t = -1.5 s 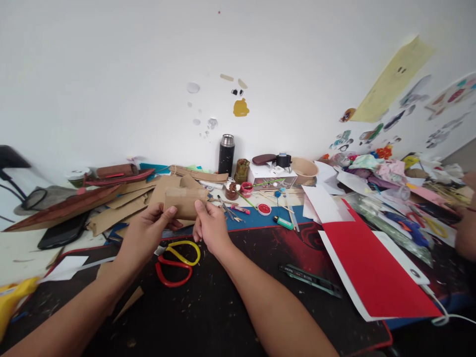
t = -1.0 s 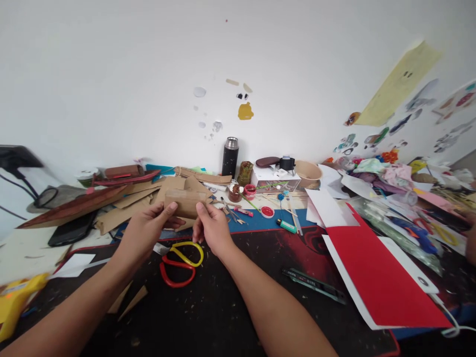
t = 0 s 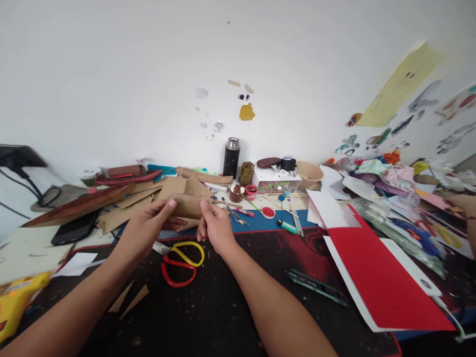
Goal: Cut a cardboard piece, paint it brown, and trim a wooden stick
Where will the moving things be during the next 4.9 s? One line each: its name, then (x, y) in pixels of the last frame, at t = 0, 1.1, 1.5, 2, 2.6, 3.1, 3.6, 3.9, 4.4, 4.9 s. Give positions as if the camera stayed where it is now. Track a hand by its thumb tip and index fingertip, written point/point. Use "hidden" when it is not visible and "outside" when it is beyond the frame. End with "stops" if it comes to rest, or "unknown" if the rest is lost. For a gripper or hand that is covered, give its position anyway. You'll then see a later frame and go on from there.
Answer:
rectangular cardboard piece: (188, 206) (172, 203) (180, 199) (182, 207) (188, 211) (188, 212) (189, 207) (185, 204) (181, 205) (173, 211)
left hand: (178, 201)/(180, 207) (153, 188)/(155, 204) (162, 198)/(159, 202) (172, 199)/(171, 203) (179, 208)/(186, 196) (178, 209)/(180, 204) (183, 207)/(186, 200) (179, 204)/(182, 196) (181, 207)/(184, 204) (172, 230)/(175, 188)
right hand: (201, 199)/(200, 218) (203, 197)/(197, 209) (203, 198)/(203, 214) (208, 196)/(206, 211) (200, 199)/(193, 206) (203, 198)/(193, 204) (209, 195)/(205, 203) (204, 200)/(204, 193) (173, 230)/(188, 199) (174, 239)/(182, 203)

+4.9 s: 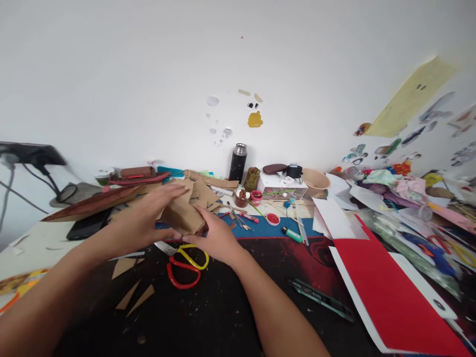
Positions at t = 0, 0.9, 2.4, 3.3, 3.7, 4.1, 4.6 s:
rectangular cardboard piece: (183, 213) hidden (110, 190) (111, 189) (112, 189) (110, 184) (190, 211)
right hand: (183, 240)/(191, 205) (183, 233)/(184, 212) (181, 238)/(181, 224) (180, 240)/(180, 225) (179, 243)/(178, 227) (178, 243)/(177, 228) (212, 201)/(193, 212)

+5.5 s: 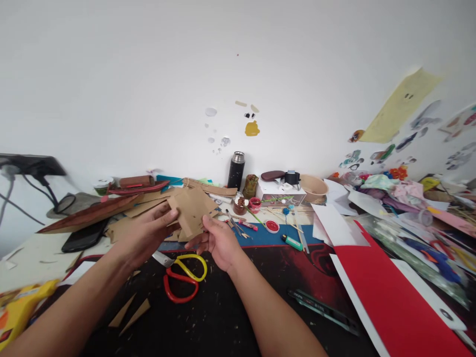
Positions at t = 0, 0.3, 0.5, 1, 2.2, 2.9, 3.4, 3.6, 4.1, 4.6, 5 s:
rectangular cardboard piece: (191, 211) (183, 222) (184, 217) (187, 218) (187, 218) (193, 216) (191, 215) (193, 212) (191, 208) (184, 202) (184, 202)
left hand: (179, 206)/(188, 195) (179, 208)/(182, 205) (179, 207)/(180, 206) (183, 209)/(185, 209) (184, 208)/(184, 207) (186, 211)/(187, 212) (190, 216)/(189, 213) (190, 217)/(189, 215) (186, 215)/(185, 212) (180, 211)/(176, 208) (182, 211)/(178, 207)
right hand: (204, 215)/(197, 224) (208, 212)/(200, 223) (212, 211)/(207, 221) (212, 211)/(210, 221) (207, 214)/(201, 220) (208, 213)/(207, 219) (204, 214)/(204, 223) (207, 212)/(206, 221) (203, 216)/(204, 228) (210, 213)/(203, 221) (247, 220)/(242, 225)

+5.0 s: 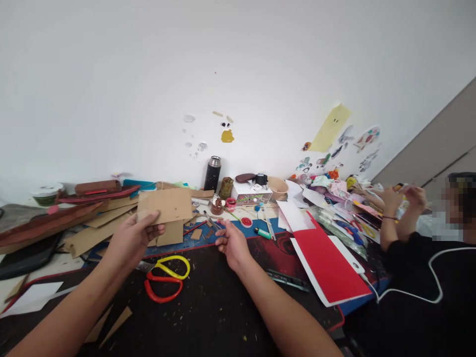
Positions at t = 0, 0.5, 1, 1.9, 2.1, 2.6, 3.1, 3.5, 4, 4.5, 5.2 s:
rectangular cardboard piece: (165, 205) (171, 209) (175, 212) (172, 212) (171, 214) (179, 216) (181, 216) (181, 215) (182, 216) (182, 217) (171, 209)
thin green paintbrush: (231, 213) (231, 213) (233, 206) (247, 206) (239, 205) (223, 209) (212, 215) (211, 216) (214, 215) (218, 212) (216, 215)
left hand: (164, 213)/(158, 211) (169, 216)/(163, 216) (173, 219)/(167, 217) (174, 222)/(167, 220) (174, 223)/(169, 219) (179, 228)/(176, 217) (184, 229)/(182, 217) (183, 229)/(182, 217) (184, 229)/(183, 219) (182, 222)/(180, 211) (170, 217)/(165, 202)
right hand: (225, 217)/(221, 222) (229, 209)/(229, 211) (233, 198)/(230, 200) (253, 196)/(246, 205) (250, 194)/(241, 205) (230, 202)/(220, 213) (213, 211)/(200, 220) (212, 210)/(200, 220) (214, 210)/(202, 219) (217, 208)/(206, 218) (215, 210)/(204, 223)

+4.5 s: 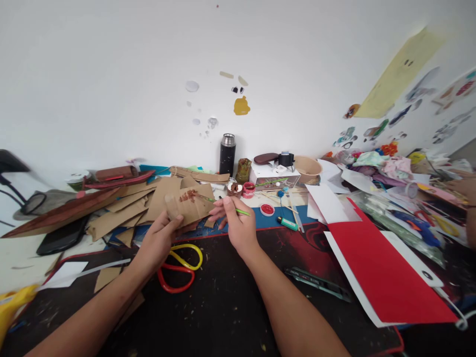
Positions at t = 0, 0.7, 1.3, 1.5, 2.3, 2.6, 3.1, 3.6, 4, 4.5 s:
rectangular cardboard piece: (190, 204) (177, 196) (185, 200) (185, 200) (190, 205) stops
thin green paintbrush: (221, 203) (218, 208) (222, 201) (217, 208) (220, 205) (228, 199) (225, 201) (228, 196) (228, 199) (226, 201)
left hand: (187, 211)/(189, 198) (175, 205)/(171, 188) (179, 208)/(181, 195) (178, 207)/(178, 193) (186, 212)/(188, 200) (185, 212)/(187, 200) (186, 214)/(188, 201) (184, 213)/(186, 201) (183, 211)/(185, 200) unknown
right hand: (226, 196)/(215, 207) (224, 198)/(213, 213) (229, 194)/(218, 203) (225, 196)/(214, 209) (227, 195)/(215, 205) (233, 192)/(222, 201) (230, 193)/(219, 202) (236, 190)/(224, 198) (235, 191)/(223, 200) (234, 192)/(222, 202)

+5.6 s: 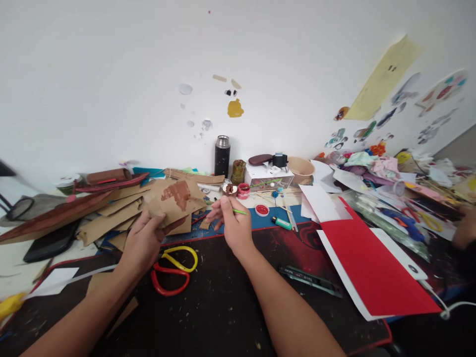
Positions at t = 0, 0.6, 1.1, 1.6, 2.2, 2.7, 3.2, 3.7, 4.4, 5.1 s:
rectangular cardboard piece: (176, 200) (175, 201) (175, 201) (179, 202) (184, 207) (188, 208) (188, 208) (180, 203) (167, 200) (162, 197)
thin green paintbrush: (216, 204) (211, 213) (207, 212) (207, 214) (215, 208) (209, 213) (211, 210) (220, 204) (215, 208) (211, 214)
left hand: (168, 209)/(167, 193) (169, 208)/(169, 196) (169, 208)/(170, 200) (174, 211)/(173, 209) (182, 216)/(186, 207) (182, 218)/(186, 212) (182, 219)/(183, 217) (178, 213)/(177, 201) (165, 207)/(164, 199) (161, 206)/(161, 195)
right hand: (223, 195)/(212, 208) (217, 200)/(205, 216) (209, 204)/(199, 212) (211, 202)/(200, 212) (214, 200)/(203, 207) (211, 202)/(199, 209) (213, 201)/(202, 208) (222, 195)/(211, 203) (219, 197)/(208, 208) (214, 202)/(204, 215)

